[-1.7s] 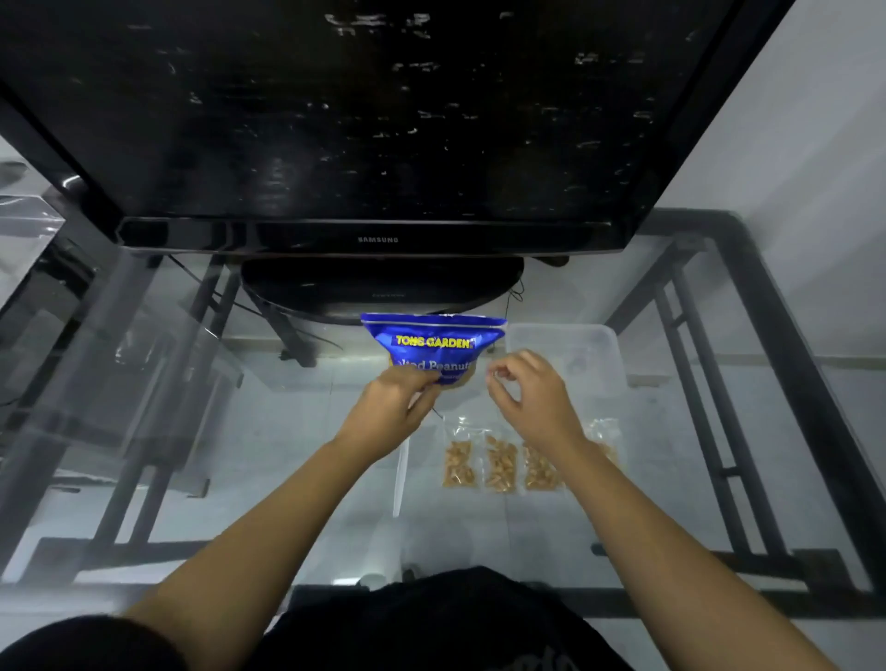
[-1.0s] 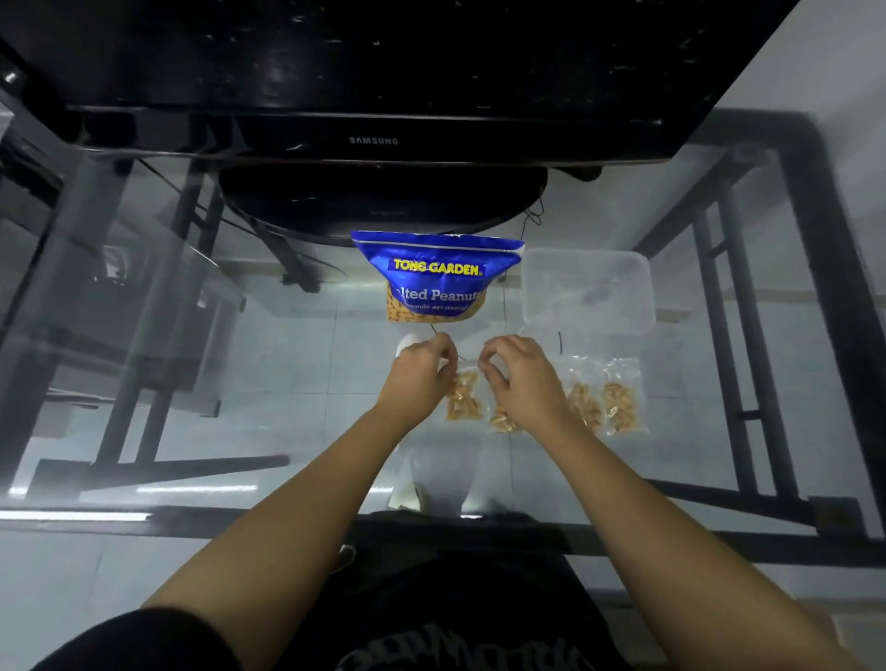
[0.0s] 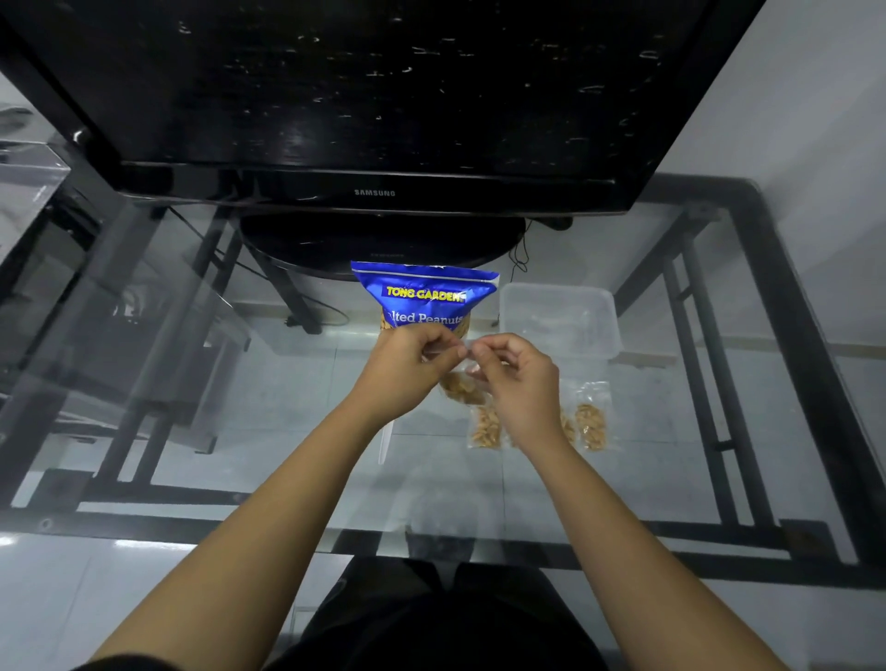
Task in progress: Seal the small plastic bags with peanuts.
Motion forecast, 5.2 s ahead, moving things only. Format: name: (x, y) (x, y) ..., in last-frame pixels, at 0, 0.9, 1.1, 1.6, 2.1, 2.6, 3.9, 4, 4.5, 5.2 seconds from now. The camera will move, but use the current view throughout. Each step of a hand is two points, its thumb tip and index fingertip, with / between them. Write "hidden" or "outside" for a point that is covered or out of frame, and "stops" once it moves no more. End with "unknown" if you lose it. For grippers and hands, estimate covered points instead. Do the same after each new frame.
small clear bag of peanuts: (464, 379) (450, 393) (438, 415) (436, 425) stops
small clear bag of peanuts: (520, 433) (520, 433) (520, 433) (520, 433) (520, 433) hidden (525, 415) stops
left hand: (463, 349)/(461, 349) (445, 399)/(439, 381) (434, 413)/(427, 407) (429, 420)/(410, 405) (477, 385)/(481, 385) (481, 382)/(474, 386) (481, 456)/(491, 441) (477, 462)/(486, 450) (490, 397)/(485, 384) (517, 382)/(513, 387)
right hand: (475, 346)/(473, 347) (478, 351)/(472, 355) (496, 380)/(492, 366) (500, 392)/(497, 388) (506, 377)/(503, 374) (498, 378)/(495, 384) (531, 417)/(542, 394) (530, 415)/(539, 393) (526, 422)/(534, 396) (532, 380)/(526, 385)

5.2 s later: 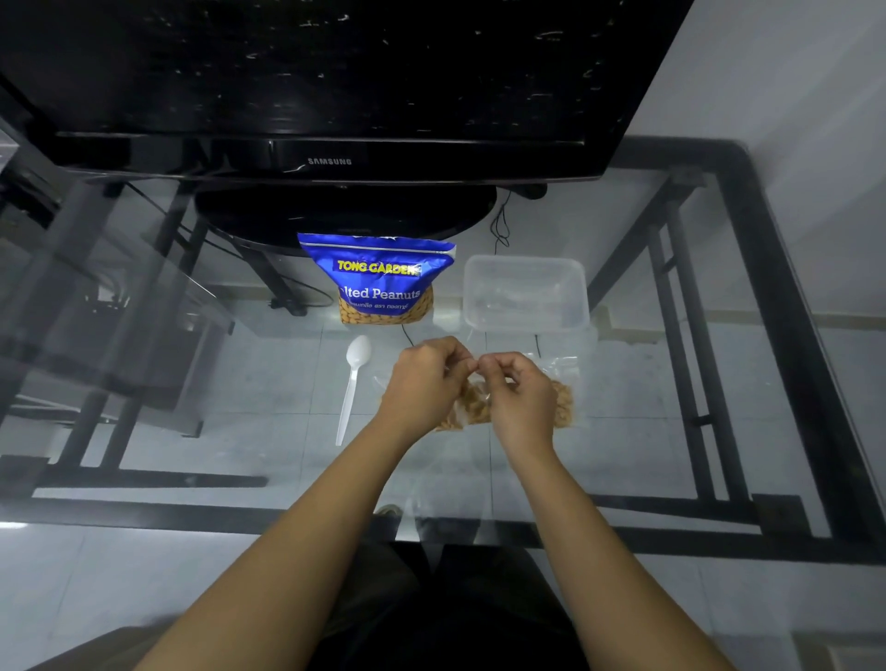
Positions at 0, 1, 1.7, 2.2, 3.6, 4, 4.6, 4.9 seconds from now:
small clear bag of peanuts: hidden (517, 396) (513, 399) (506, 399) (513, 388) (479, 402) (481, 412) (481, 412)
small clear bag of peanuts: (562, 397) (562, 397) hidden hidden hidden (558, 392) (536, 403) (542, 404)
left hand: (470, 357)/(467, 363) (467, 391)/(454, 382) (451, 420)/(453, 394) (504, 370)/(499, 359) (519, 391)/(512, 381) (493, 401)/(482, 391) (526, 371)/(525, 363) (533, 369)/(536, 369)
right hand: (486, 355)/(479, 361) (526, 388)/(530, 361) (526, 400)/(518, 382) (521, 390)/(536, 365) (543, 351)/(536, 351) (558, 402)/(557, 382) (545, 385)/(564, 366) (563, 365)/(552, 363)

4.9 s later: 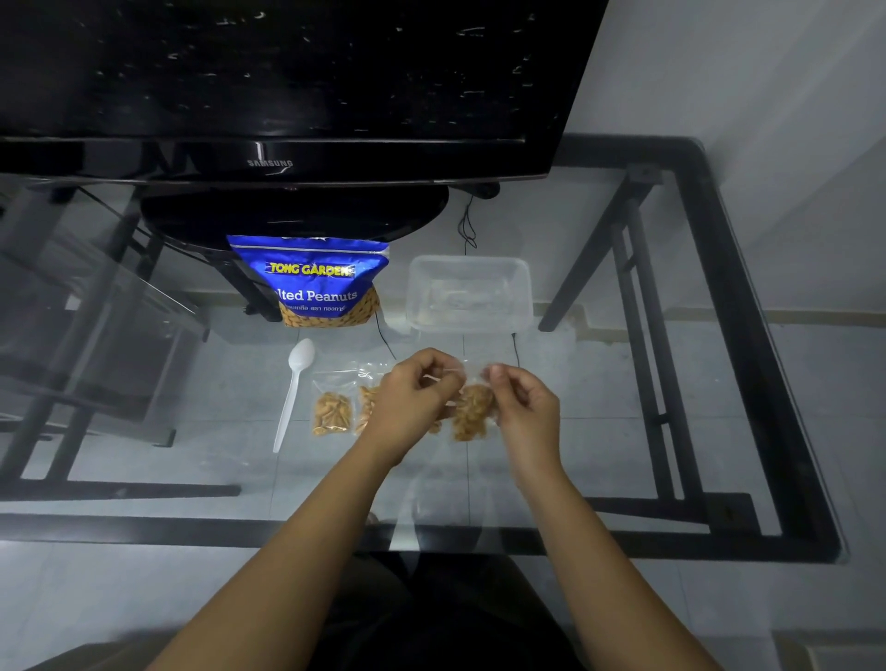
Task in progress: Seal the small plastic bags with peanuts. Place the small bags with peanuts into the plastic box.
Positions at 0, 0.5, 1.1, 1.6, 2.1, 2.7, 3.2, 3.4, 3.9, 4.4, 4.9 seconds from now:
small clear bag of peanuts: (406, 405) (406, 405) (406, 405) (406, 405) (406, 405) (406, 405) (406, 405) (406, 405) (406, 405) (424, 404) (438, 405)
small clear bag of peanuts: (432, 408) (432, 408) (432, 408) (432, 408) (432, 408) (432, 408) (432, 408) (432, 408) (432, 408) (432, 408) (458, 405)
small clear bag of peanuts: (472, 405) (475, 405) (486, 410) (467, 394) (468, 401) (468, 401) (468, 401) (468, 401) (468, 401) (483, 400) (491, 404)
clear plastic box lid: (469, 293) (469, 293) (469, 293) (469, 293) (469, 293) (475, 277) (586, 273) (598, 320) (587, 330) stops
left hand: (462, 370)/(465, 370) (471, 363)/(462, 373) (459, 370)/(464, 378) (449, 408)/(453, 397) (420, 318)/(392, 302) (417, 299)/(397, 284) (413, 298)/(399, 282) (403, 304)/(398, 288) (391, 397)/(375, 379) (428, 394)/(404, 373) (444, 407)/(437, 395)
right hand: (494, 365)/(483, 364) (494, 362)/(485, 364) (512, 365)/(503, 367) (491, 372)/(488, 367) (515, 317)/(546, 301) (511, 308)/(546, 283) (607, 314)/(643, 291) (611, 342)/(648, 328) (497, 404)/(503, 373) (476, 424)/(478, 404) (491, 420)/(490, 391)

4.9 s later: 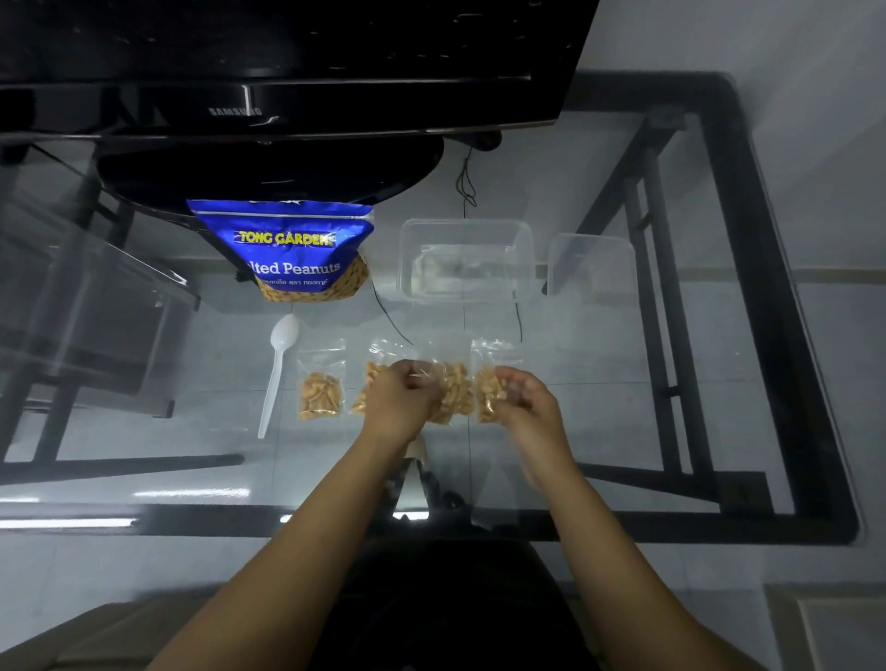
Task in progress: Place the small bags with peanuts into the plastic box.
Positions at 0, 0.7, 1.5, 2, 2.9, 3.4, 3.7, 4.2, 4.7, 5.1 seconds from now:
small clear bag of peanuts: (320, 387) (320, 387) (320, 387) (321, 385) (411, 395) (450, 284) (440, 279) (442, 290) stops
small clear bag of peanuts: (372, 379) hidden hidden (377, 385) (456, 390) (485, 285) (477, 284) (487, 289) stops
small clear bag of peanuts: (433, 387) (450, 273) (431, 272) (426, 280) (426, 280) hidden hidden hidden hidden hidden
small clear bag of peanuts: (455, 386) (466, 277) (462, 283) (462, 283) (462, 283) hidden hidden hidden hidden hidden
small clear bag of peanuts: (491, 385) (482, 279) (475, 281) (480, 287) (480, 287) hidden hidden hidden hidden hidden
clear plastic box lid: (595, 302) (595, 302) (595, 302) (595, 302) (595, 302) (595, 302) (595, 302) (595, 302) (646, 242) (490, 267)
left hand: (440, 388)/(432, 375) (436, 264)/(436, 257) (415, 306)/(414, 295) (322, 403)/(319, 381) (405, 389)/(406, 358) (435, 286)/(440, 262) (438, 293)/(436, 286) (410, 292)/(397, 259) (412, 286)/(395, 257) (413, 263)/(405, 246)
right hand: (491, 402)/(490, 372) (490, 281)/(487, 253) (481, 283)/(485, 265) (362, 412)/(388, 383) (462, 399)/(462, 374) (495, 292)/(498, 265) (486, 293)/(479, 262) (566, 324)/(633, 302) (658, 269)/(718, 255) (549, 247)/(553, 233)

